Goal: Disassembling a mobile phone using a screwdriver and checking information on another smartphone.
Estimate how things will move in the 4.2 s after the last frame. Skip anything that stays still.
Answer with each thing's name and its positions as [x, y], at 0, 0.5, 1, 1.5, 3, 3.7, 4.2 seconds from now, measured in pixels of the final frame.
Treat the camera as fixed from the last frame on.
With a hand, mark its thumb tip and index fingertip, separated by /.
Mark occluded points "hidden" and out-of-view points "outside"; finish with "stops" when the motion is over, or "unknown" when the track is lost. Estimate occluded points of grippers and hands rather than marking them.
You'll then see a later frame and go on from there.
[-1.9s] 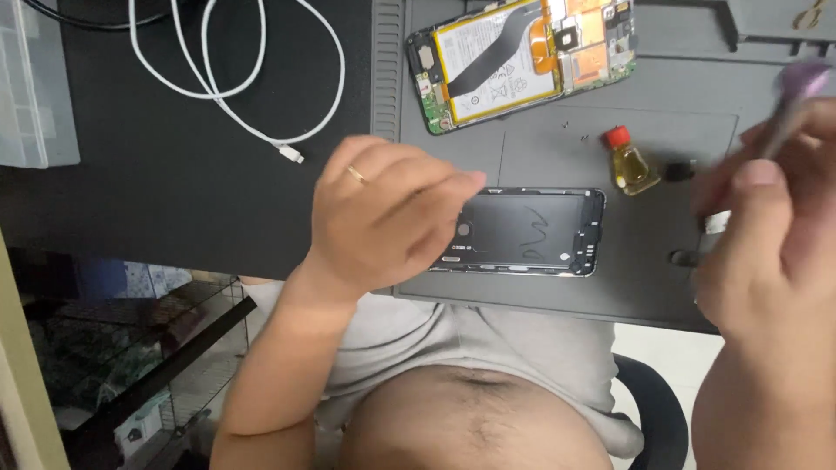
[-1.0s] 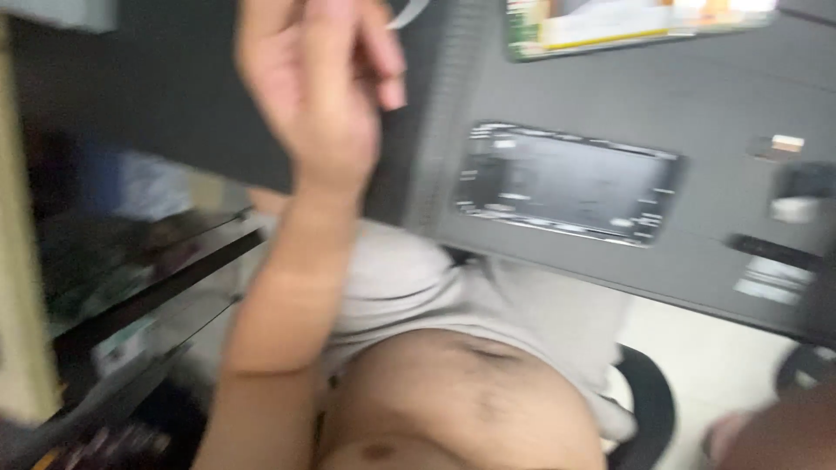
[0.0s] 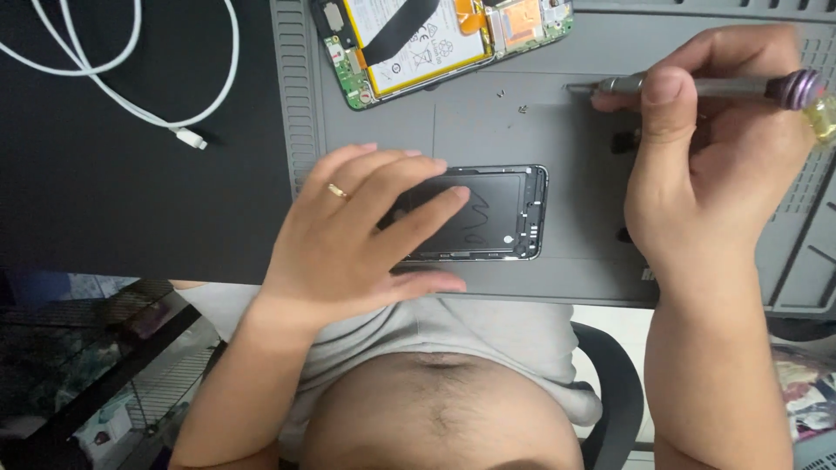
precision screwdriver with purple cap: [705, 87] [637, 322] [645, 341] [728, 326] hidden hidden hidden
opened phone body with exposed battery: [441, 39] [441, 39] [441, 39] [441, 39] [333, 77] [289, 144] [310, 135]
black phone back cover: [451, 213] [451, 213] [451, 213] [451, 213] [451, 213] [441, 191] [477, 216]
small yellow bottle with red cap: [820, 117] outside outside outside hidden hidden hidden
left hand: [473, 286]/[458, 192] [509, 281]/[486, 243] [505, 264]/[505, 267] [499, 177]/[512, 193] [310, 81]/[280, 52] [210, 182]/[190, 174] [258, 196]/[179, 130]
right hand: [672, 62]/[679, 71] [636, 334]/[558, 272] [673, 381]/[612, 311] [683, 325]/[659, 295] [700, 279]/[701, 261] [474, 236]/[476, 241] [514, 269]/[525, 272]

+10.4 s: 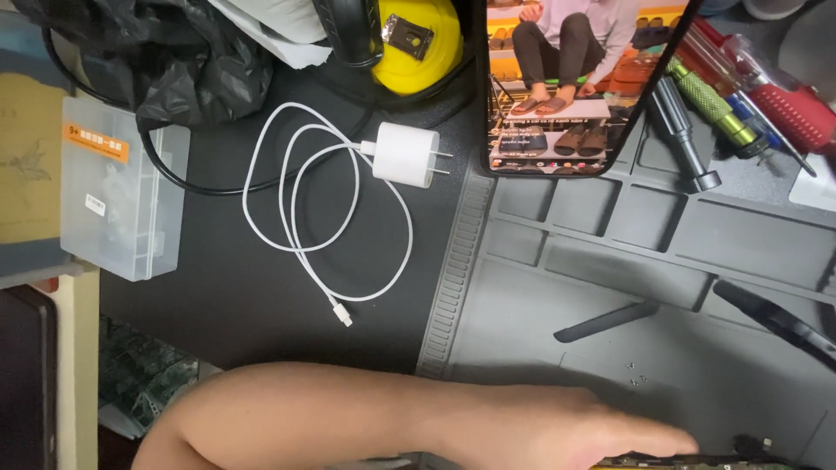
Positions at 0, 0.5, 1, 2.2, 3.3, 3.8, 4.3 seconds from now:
opened phone body with exposed battery: [692, 462] outside [566, 466] [379, 416] outside outside outside
black phone back cover: hidden hidden hidden outside [473, 389] stops
left hand: outside outside [461, 417]/[593, 380] [362, 461]/[368, 414] outside/[311, 430] outside outside

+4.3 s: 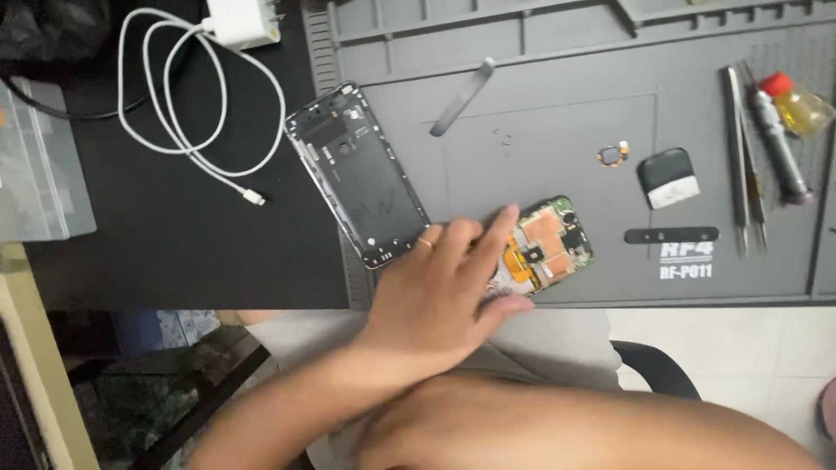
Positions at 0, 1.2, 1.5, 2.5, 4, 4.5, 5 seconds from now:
precision screwdriver with purple cap: [779, 144] hidden hidden hidden [741, 135] [708, 215] [672, 301]
opened phone body with exposed battery: [516, 258] [526, 249] [517, 250] [502, 251] [509, 261] [483, 257] [478, 246]
small fingerprint sensor with orange flex: [610, 155] [627, 161] [635, 181] [529, 253] [578, 176] stops
left hand: [525, 303]/[508, 213] [518, 288]/[516, 239] [519, 277]/[517, 239] [528, 290]/[492, 238] [497, 312]/[500, 252] [469, 276]/[465, 249] [478, 257]/[479, 252]

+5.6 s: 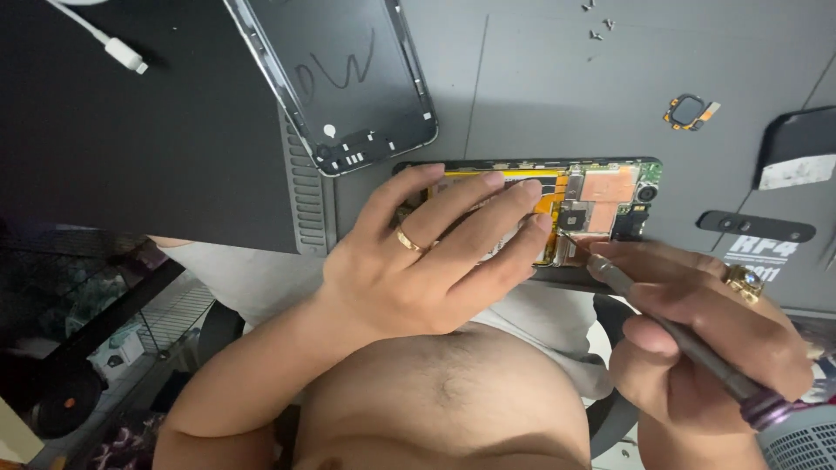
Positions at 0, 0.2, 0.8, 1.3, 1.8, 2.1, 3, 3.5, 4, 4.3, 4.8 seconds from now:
precision screwdriver with purple cap: [679, 333] [674, 338] [580, 325] [586, 324] [591, 326] [599, 327] [597, 313] [607, 322] [599, 348] [594, 345] [581, 373]
opened phone body with exposed battery: [538, 214] [534, 218] [492, 336] [488, 373] [509, 299] [517, 291] [523, 290] [523, 307] [516, 298] [510, 310] [519, 322]
left hand: [527, 229]/[536, 222] [527, 239]/[534, 222] [485, 371]/[490, 345] [488, 398]/[485, 371] [512, 331]/[514, 292] [514, 318]/[517, 282] [524, 316]/[494, 279] [504, 338]/[502, 330] [536, 332]/[513, 328] [516, 400]/[481, 347] [519, 369]/[532, 345]
right hand: [645, 332]/[642, 299] [632, 328]/[635, 304] [565, 312]/[642, 372] [706, 325]/[655, 348] [569, 309]/[667, 373] [569, 329]/[705, 424] [625, 313]/[654, 360] [628, 340]/[639, 363] [618, 374]/[642, 374] [613, 364]/[636, 378] [639, 424]/[602, 380]

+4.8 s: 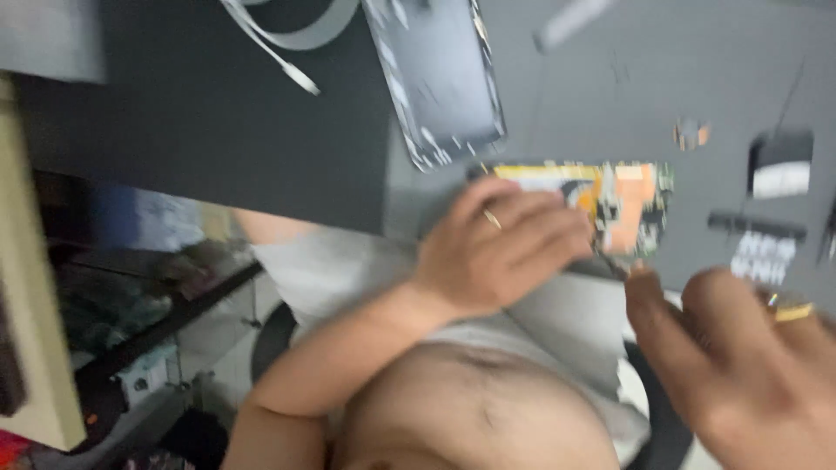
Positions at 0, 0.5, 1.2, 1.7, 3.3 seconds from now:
precision screwdriver with purple cap: [627, 266] [623, 272] [613, 274] [610, 279] [632, 261]
opened phone body with exposed battery: [581, 209] [561, 217] [553, 216] [553, 215] [568, 205]
left hand: [582, 243]/[590, 230] [561, 240]/[573, 237] [547, 245]/[564, 247] [559, 249]/[553, 254] [591, 242]/[605, 250]
right hand: [676, 296]/[644, 270] [602, 278]/[696, 317] [606, 267]/[685, 300] [628, 274]/[666, 290] [639, 263]/[671, 272]

